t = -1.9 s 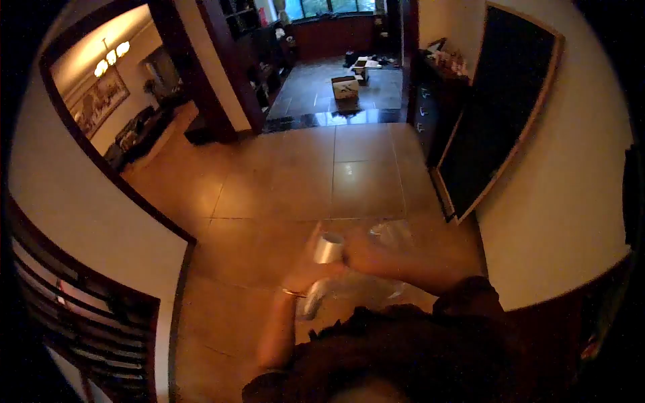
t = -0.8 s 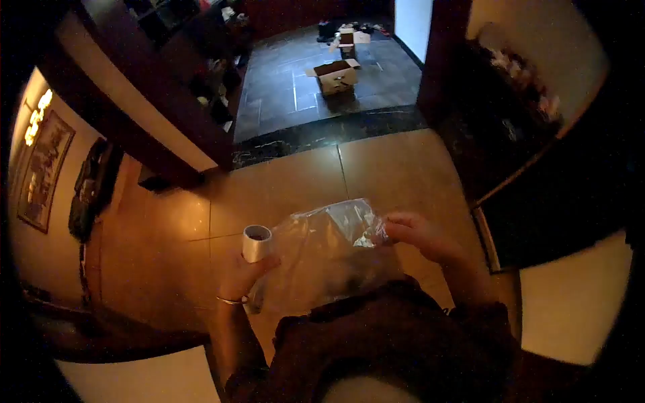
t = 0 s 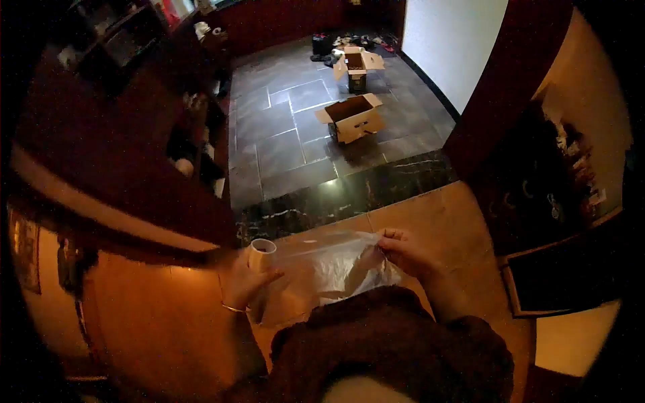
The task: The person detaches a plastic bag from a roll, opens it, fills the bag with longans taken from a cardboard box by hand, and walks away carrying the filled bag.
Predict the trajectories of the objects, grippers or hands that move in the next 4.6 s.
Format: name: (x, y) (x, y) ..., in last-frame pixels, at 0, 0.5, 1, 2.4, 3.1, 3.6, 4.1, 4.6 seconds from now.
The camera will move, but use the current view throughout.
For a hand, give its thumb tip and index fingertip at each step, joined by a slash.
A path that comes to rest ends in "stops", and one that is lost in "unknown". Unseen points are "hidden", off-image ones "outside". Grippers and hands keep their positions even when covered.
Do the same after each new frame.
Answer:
roll of plastic bags: (260, 274) (236, 153) (228, 76) (332, 91) stops
clear plastic bag: (331, 270) (284, 123) (288, 68) (335, 81) (343, 84) (338, 88) stops
left hand: (282, 271)/(271, 249) (226, 144)/(233, 149) (217, 79)/(224, 79) (325, 95)/(331, 89) (347, 78)/(349, 77) (336, 90)/(339, 89) (338, 91)/(341, 90) (342, 84)/(344, 88)
right hand: (376, 237)/(369, 242) (308, 89)/(302, 95) (313, 59)/(308, 60) (332, 77)/(332, 77) (342, 85)/(340, 86) (337, 88)/(337, 89) (340, 92)/(339, 93) (344, 90)/(344, 90)

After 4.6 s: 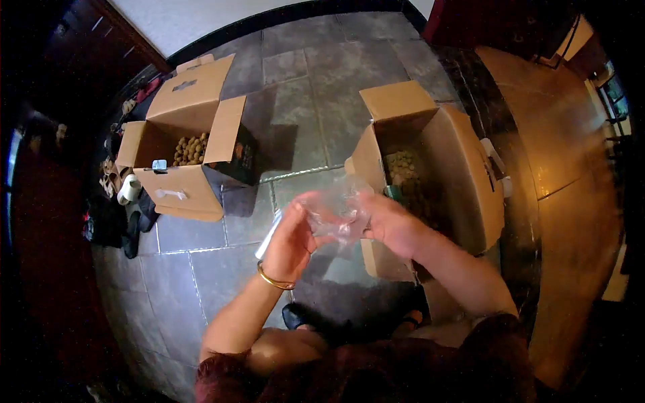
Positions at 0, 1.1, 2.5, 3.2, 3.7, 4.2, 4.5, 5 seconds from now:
clear plastic bag: (335, 212) (337, 219) (327, 214) (303, 225) (324, 232) (342, 238) (348, 243) (345, 248)
cardboard box with green clip: (425, 179) (425, 179) (425, 179) (425, 179) (425, 179) (432, 189) (424, 183) (408, 189)
left hand: (298, 204)/(315, 196) (340, 267)/(348, 243) (291, 219)/(287, 193) (274, 216)/(280, 197) (301, 226)/(311, 195) (322, 224)/(334, 203) (317, 229)/(338, 216) (320, 242)/(336, 229)
right hand: (358, 201)/(344, 199) (348, 197)/(338, 188) (315, 248)/(304, 234) (341, 252)/(334, 248) (383, 270)/(377, 241) (434, 273)/(426, 239) (410, 219)/(399, 202) (374, 166)/(379, 157)

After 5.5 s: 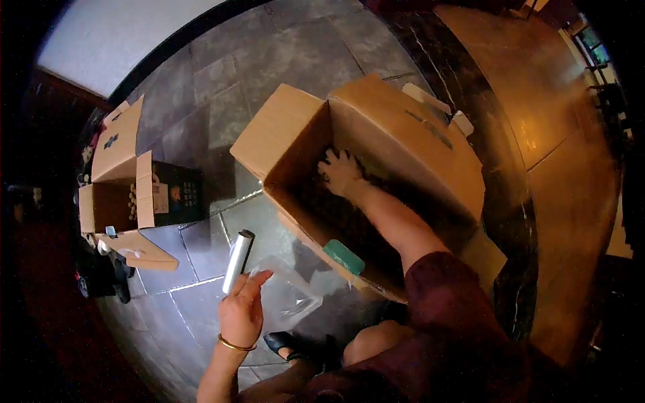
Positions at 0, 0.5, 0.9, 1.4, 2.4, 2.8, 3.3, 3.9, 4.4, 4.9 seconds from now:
clear plastic bag: (284, 297) (287, 301) (252, 284) (209, 277) (224, 287) (180, 283) (205, 290) (235, 279) (281, 274) (284, 278)
cardboard box with green clip: (363, 193) (365, 191) (359, 215) (352, 228) (345, 248) stops
handful of longans: hidden hidden hidden (328, 252) (229, 272) (222, 280) (211, 293) (246, 272) (264, 278) (281, 282)
left hand: (253, 293)/(266, 277) (249, 295)/(262, 281) (195, 281)/(188, 251) (175, 282)/(155, 249) (214, 305)/(196, 269) (179, 290)/(130, 262) (202, 322)/(139, 260) (232, 308)/(180, 252) (268, 281)/(253, 244) (263, 289)/(272, 259)
right hand: (326, 183)/(320, 167) (336, 203)/(328, 189) (327, 233)/(322, 223) (336, 264)/(320, 260) (210, 254)/(200, 249) (213, 275)/(168, 235) (309, 255)/(303, 257) (287, 267)/(276, 256) (283, 264)/(268, 252) (277, 288)/(271, 269)

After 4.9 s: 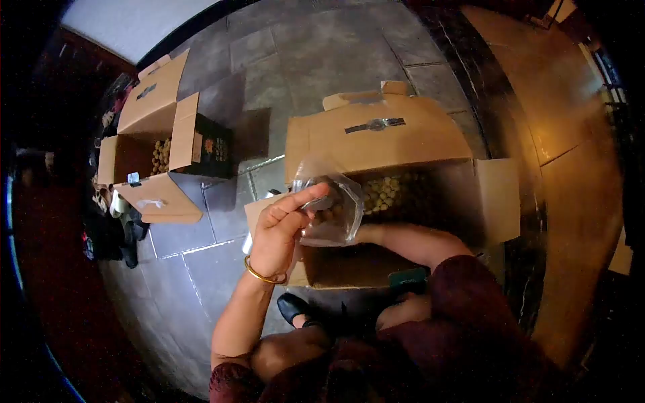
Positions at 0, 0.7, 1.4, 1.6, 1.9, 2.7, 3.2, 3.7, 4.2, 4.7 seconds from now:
clear plastic bag: (329, 210) (321, 210) (330, 215) (337, 221) (318, 207) (328, 202) (332, 204) (331, 205) (332, 206) (335, 208)
handful of longans: hidden (357, 247) (343, 224) (356, 219) hidden hidden hidden hidden hidden hidden
handful of longans: hidden hidden hidden hidden hidden hidden hidden hidden (379, 234) (396, 236)
left hand: (305, 221)/(319, 190) (314, 231)/(327, 183) (307, 235)/(327, 189) (308, 233)/(329, 186) (297, 210)/(301, 170) (300, 201)/(300, 169) (303, 205)/(305, 172) (303, 204)/(306, 172) (303, 203)/(307, 173) (308, 208)/(317, 175)
right hand: (308, 236)/(304, 217) (357, 263)/(346, 254) (333, 206)/(322, 183) (344, 220)/(326, 186) (360, 225)/(341, 219) (320, 204)/(307, 194) (320, 210)/(307, 196) (362, 243)/(353, 238) (373, 246)/(368, 242) (398, 257)/(382, 246)

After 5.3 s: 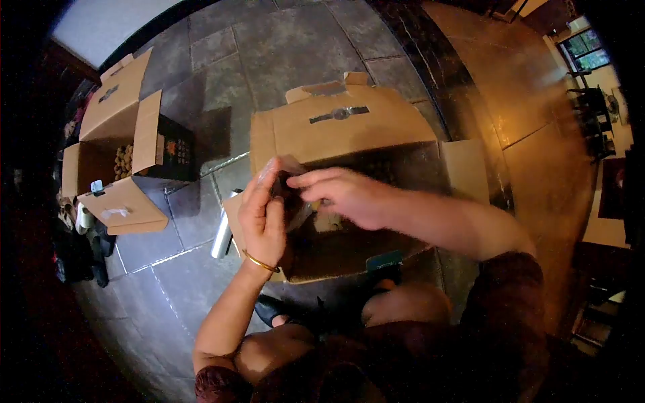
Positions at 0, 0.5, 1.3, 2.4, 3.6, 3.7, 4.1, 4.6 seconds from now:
clear plastic bag: (293, 199) (295, 193) (296, 192) (294, 197) (306, 194) (306, 195) (306, 195) (299, 201)
right hand: (309, 191)/(298, 189) (310, 197)/(305, 189) (353, 215)/(353, 208) (298, 175)/(288, 177) (360, 228)/(355, 226) (367, 228)/(360, 227) (369, 224)/(363, 223) (279, 192)/(277, 193)

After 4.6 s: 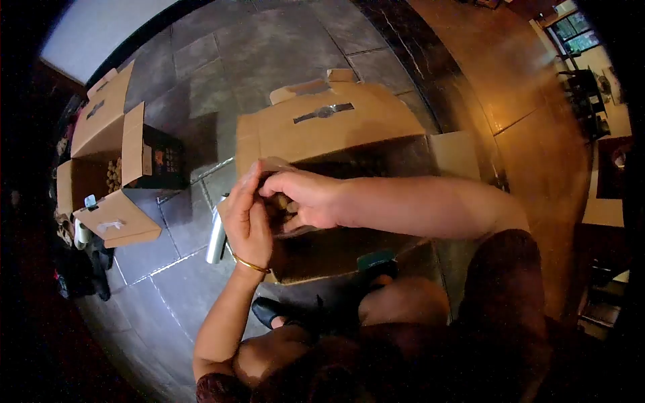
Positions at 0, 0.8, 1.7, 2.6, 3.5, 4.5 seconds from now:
right hand: (262, 194)/(260, 194) (306, 205)/(301, 198) (324, 194)/(314, 187) (284, 228)/(274, 215) (288, 228)/(280, 217) (330, 201)/(326, 208)

